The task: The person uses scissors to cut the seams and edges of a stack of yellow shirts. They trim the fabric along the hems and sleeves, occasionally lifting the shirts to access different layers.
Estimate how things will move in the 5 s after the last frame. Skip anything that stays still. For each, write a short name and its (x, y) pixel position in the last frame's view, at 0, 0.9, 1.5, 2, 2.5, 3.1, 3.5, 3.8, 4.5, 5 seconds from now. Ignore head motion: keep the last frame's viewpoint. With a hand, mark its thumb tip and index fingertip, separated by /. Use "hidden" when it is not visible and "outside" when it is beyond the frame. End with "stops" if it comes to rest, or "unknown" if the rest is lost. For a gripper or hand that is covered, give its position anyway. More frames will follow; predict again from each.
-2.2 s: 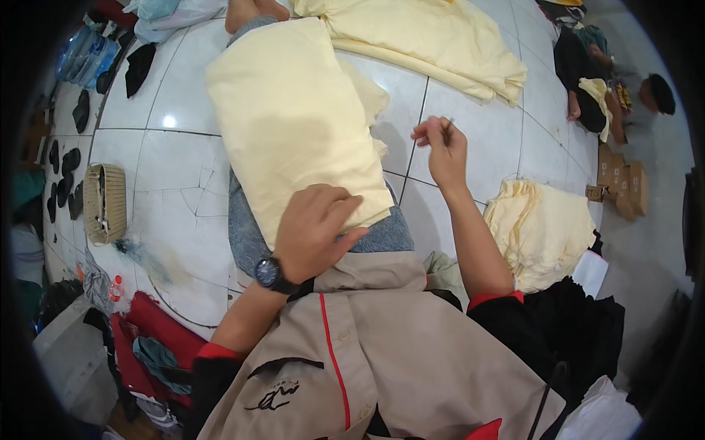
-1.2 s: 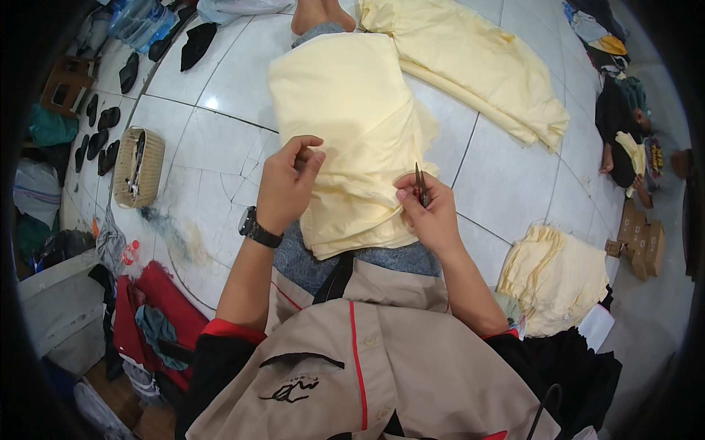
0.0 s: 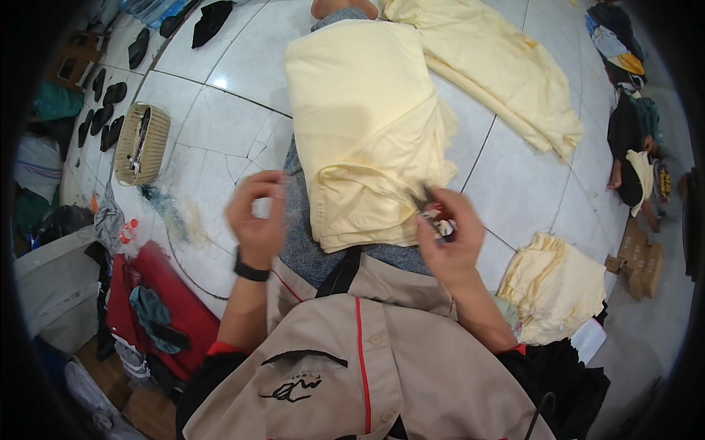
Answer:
red-handled thread snips: (433, 213) (441, 220) (474, 196) (468, 236) (453, 199) (413, 239) (419, 179) (402, 196) (410, 187) (503, 232)
stack of pale yellow shirts: (366, 134) (377, 125) (373, 134) (377, 125) (374, 125) (373, 125) (367, 128) (368, 128) (373, 129) (372, 123)
left hand: (277, 188)/(277, 187) (404, 196)/(404, 197) (293, 122)/(278, 99) (413, 222)/(411, 223) (385, 166)/(382, 176) (345, 193)/(362, 183) (375, 169)/(377, 158) (369, 173)/(367, 168) (200, 194)/(185, 183) (420, 222)/(422, 219)
right hand: (417, 215)/(431, 188) (429, 204)/(438, 188) (449, 186)/(446, 184) (446, 219)/(458, 210) (430, 197)/(424, 192) (389, 230)/(392, 201) (403, 191)/(409, 164) (400, 203)/(403, 176) (393, 185)/(405, 146) (471, 212)/(484, 200)

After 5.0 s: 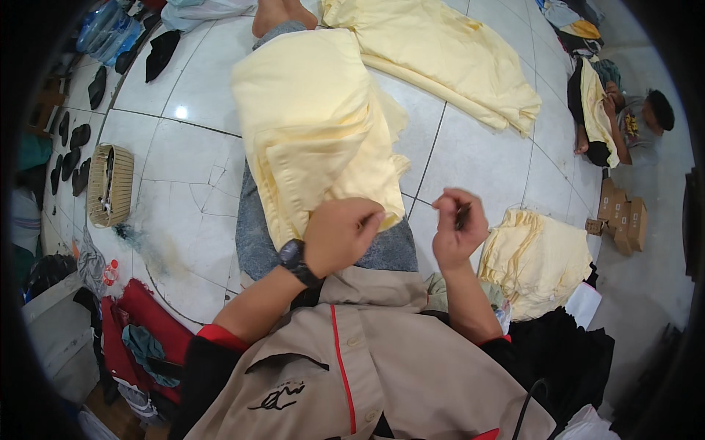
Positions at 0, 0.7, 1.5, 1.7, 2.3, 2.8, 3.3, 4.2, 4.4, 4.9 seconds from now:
red-handled thread snips: (462, 216) (389, 177) (419, 213) (428, 219) (401, 204) (449, 169) hidden hidden (472, 73) (413, 161)
stack of pale yellow shirts: (316, 132) (314, 134) (316, 133) (317, 133) (313, 135) (310, 137) (318, 138) (140, 119) hidden (315, 156)
left hand: (377, 220)/(378, 217) (281, 146)/(284, 141) (373, 223)/(372, 219) (368, 216)/(366, 213) (297, 165)/(304, 166) (238, 144)/(225, 126) (247, 181)/(277, 160) (75, 122)/(122, 4) unknown
right hand: (424, 202)/(436, 188) (372, 171)/(369, 180) (390, 206)/(391, 207) (393, 212)/(399, 209) (390, 193)/(380, 203) (445, 145)/(423, 162) (337, 53)/(339, 55) (397, 15)/(483, 3) (346, 97)/(457, 44) (379, 156)/(401, 171)

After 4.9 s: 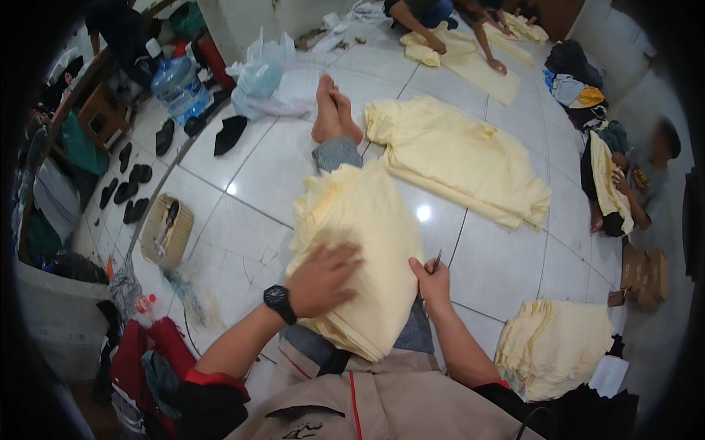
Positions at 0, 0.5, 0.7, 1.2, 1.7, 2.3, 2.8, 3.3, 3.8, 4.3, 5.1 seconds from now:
red-handled thread snips: (436, 264) (352, 313) (342, 310) (444, 279) (377, 296) (373, 296) (372, 299) (397, 298) (399, 296) (375, 301) (396, 306)
left hand: (351, 287)/(357, 252) (283, 288)/(289, 281) (281, 287)/(278, 273) (320, 302)/(329, 287) (350, 300)/(351, 293) (349, 303)/(348, 298) (331, 304)/(331, 300) (318, 304)/(315, 295) (250, 320)/(246, 311) (342, 303)/(341, 297) (311, 306)/(307, 295)
right hand: (409, 260)/(427, 273) (344, 307)/(346, 297) (347, 314)/(343, 303) (430, 294)/(434, 265) (386, 305)/(378, 287) (385, 310)/(378, 291) (385, 313)/(377, 295) (392, 307)/(392, 285) (393, 305)/(393, 285) (384, 309)/(375, 290) (401, 309)/(388, 295)

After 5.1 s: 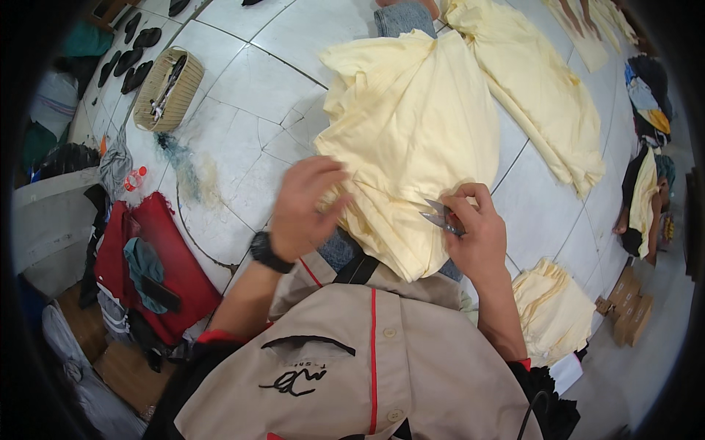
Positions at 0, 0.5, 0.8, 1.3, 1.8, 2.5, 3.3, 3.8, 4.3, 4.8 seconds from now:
red-handled thread snips: (447, 219) (450, 223) (444, 208) (404, 197) (467, 203) (480, 167) (454, 172) (452, 171) (476, 171) (454, 183)
left hand: (343, 193)/(341, 177) (264, 203)/(261, 191) (378, 192)/(385, 178) (365, 196)/(368, 188) (365, 181)/(364, 149) (430, 155)/(438, 141) (379, 160)/(384, 152) (425, 160)/(428, 154) (298, 170)/(296, 160) (407, 169)/(409, 163)
right hand: (450, 224)/(444, 203) (450, 225)/(445, 206) (434, 218)/(441, 191) (420, 217)/(416, 191) (455, 201)/(459, 187) (469, 176)/(482, 154) (461, 190)/(463, 167) (457, 190)/(461, 168) (462, 180)/(475, 159) (449, 192)/(455, 167)

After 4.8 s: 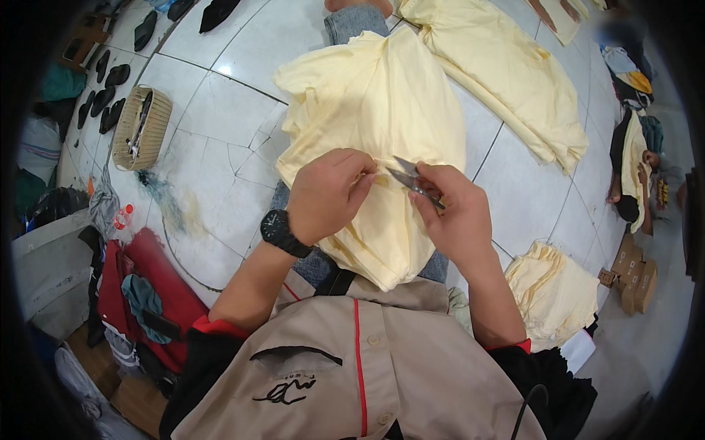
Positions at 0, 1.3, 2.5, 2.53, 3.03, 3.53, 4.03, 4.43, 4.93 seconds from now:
red-handled thread snips: (419, 184) (454, 204) (416, 199) (417, 199) (431, 202) (413, 216) (426, 213) (437, 205) (447, 162)
left hand: (368, 176)/(368, 170) (244, 210)/(238, 199) (357, 207)/(356, 201) (350, 206)/(349, 202) (378, 219)/(378, 201) (378, 215)/(376, 210) (283, 228)/(280, 223) (309, 206)/(299, 175) (373, 172)/(377, 158)
right hand: (414, 193)/(417, 166) (421, 195)/(429, 171) (408, 212)/(414, 185) (409, 213)/(415, 187) (424, 212)/(430, 184) (426, 231)/(418, 201) (429, 228)/(427, 198) (433, 213)/(432, 198) (438, 171)/(448, 143)

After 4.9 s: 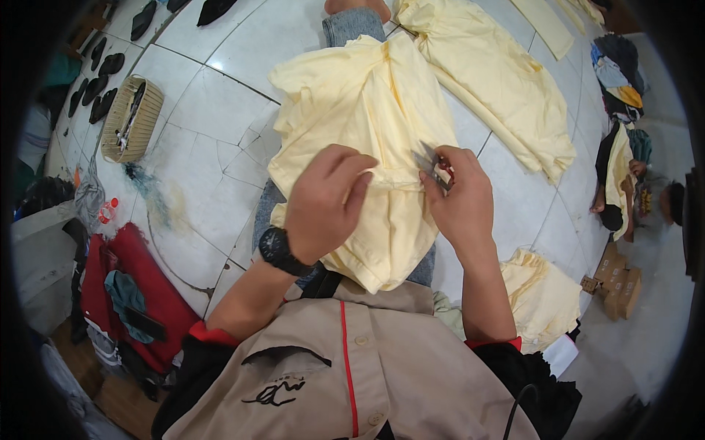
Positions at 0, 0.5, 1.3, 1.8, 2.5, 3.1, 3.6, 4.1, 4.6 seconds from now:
red-handled thread snips: (436, 168) (430, 178) (391, 188) (428, 177) (412, 199) (399, 217) (379, 214) (395, 197) (431, 126)
left hand: (365, 175)/(369, 161) (373, 179)/(374, 171) (353, 189)/(356, 184) (342, 193)/(342, 173) (373, 199)/(369, 189) (360, 217)/(357, 210) (362, 219)/(360, 214) (183, 231)/(177, 228) (327, 197)/(319, 165)
right hand: (427, 177)/(438, 149) (416, 186)/(428, 159) (405, 212)/(402, 185) (414, 186)/(422, 165) (409, 213)/(414, 185) (410, 234)/(406, 206) (393, 240)/(390, 211) (383, 204)/(389, 173) (420, 134)/(432, 135)

